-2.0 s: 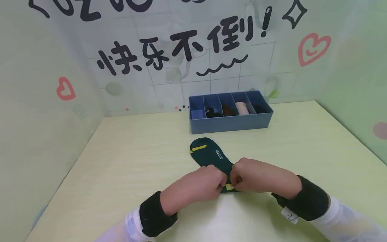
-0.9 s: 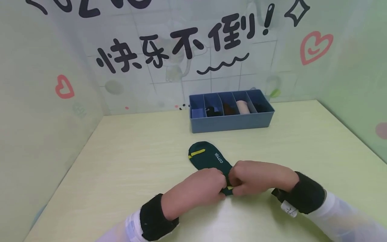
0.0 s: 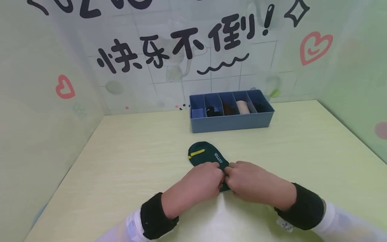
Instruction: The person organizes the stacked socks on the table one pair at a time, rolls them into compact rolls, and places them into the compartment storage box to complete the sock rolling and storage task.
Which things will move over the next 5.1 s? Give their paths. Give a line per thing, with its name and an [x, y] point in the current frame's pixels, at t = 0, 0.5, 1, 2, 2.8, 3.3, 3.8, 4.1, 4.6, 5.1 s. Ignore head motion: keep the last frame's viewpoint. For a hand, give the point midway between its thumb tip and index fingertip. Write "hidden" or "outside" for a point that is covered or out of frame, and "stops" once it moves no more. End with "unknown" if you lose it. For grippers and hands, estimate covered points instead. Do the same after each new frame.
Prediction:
dark green socks with yellow stripe: [213, 161] [217, 166] [217, 165] [218, 165] [217, 167] [220, 171] [218, 171] [217, 172] [216, 171] [220, 171]
left hand: [215, 183] [216, 188] [214, 184] [214, 182] [211, 175] [212, 172] [209, 169] [209, 169] [210, 170] [213, 181]

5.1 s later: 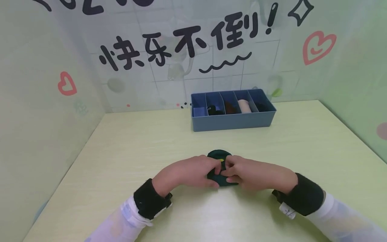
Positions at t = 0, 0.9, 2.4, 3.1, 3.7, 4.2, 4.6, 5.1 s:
dark green socks with yellow stripe: [221, 169] [220, 169] [217, 172] [224, 178] [220, 175] [225, 177] [229, 176] [218, 138]
left hand: [214, 180] [215, 174] [208, 175] [214, 178] [212, 173] [214, 179] [217, 177] [210, 140]
right hand: [222, 179] [226, 174] [221, 177] [226, 177] [224, 174] [226, 176] [226, 172] [220, 138]

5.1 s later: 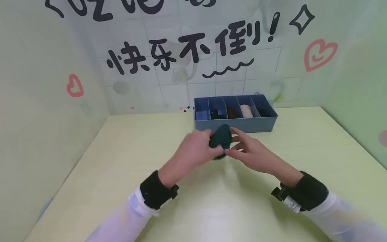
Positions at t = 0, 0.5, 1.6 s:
dark green socks with yellow stripe: [221, 141] [200, 92] hidden
left hand: [213, 143] [198, 99] [204, 114]
right hand: [223, 141] [223, 152] [221, 160]

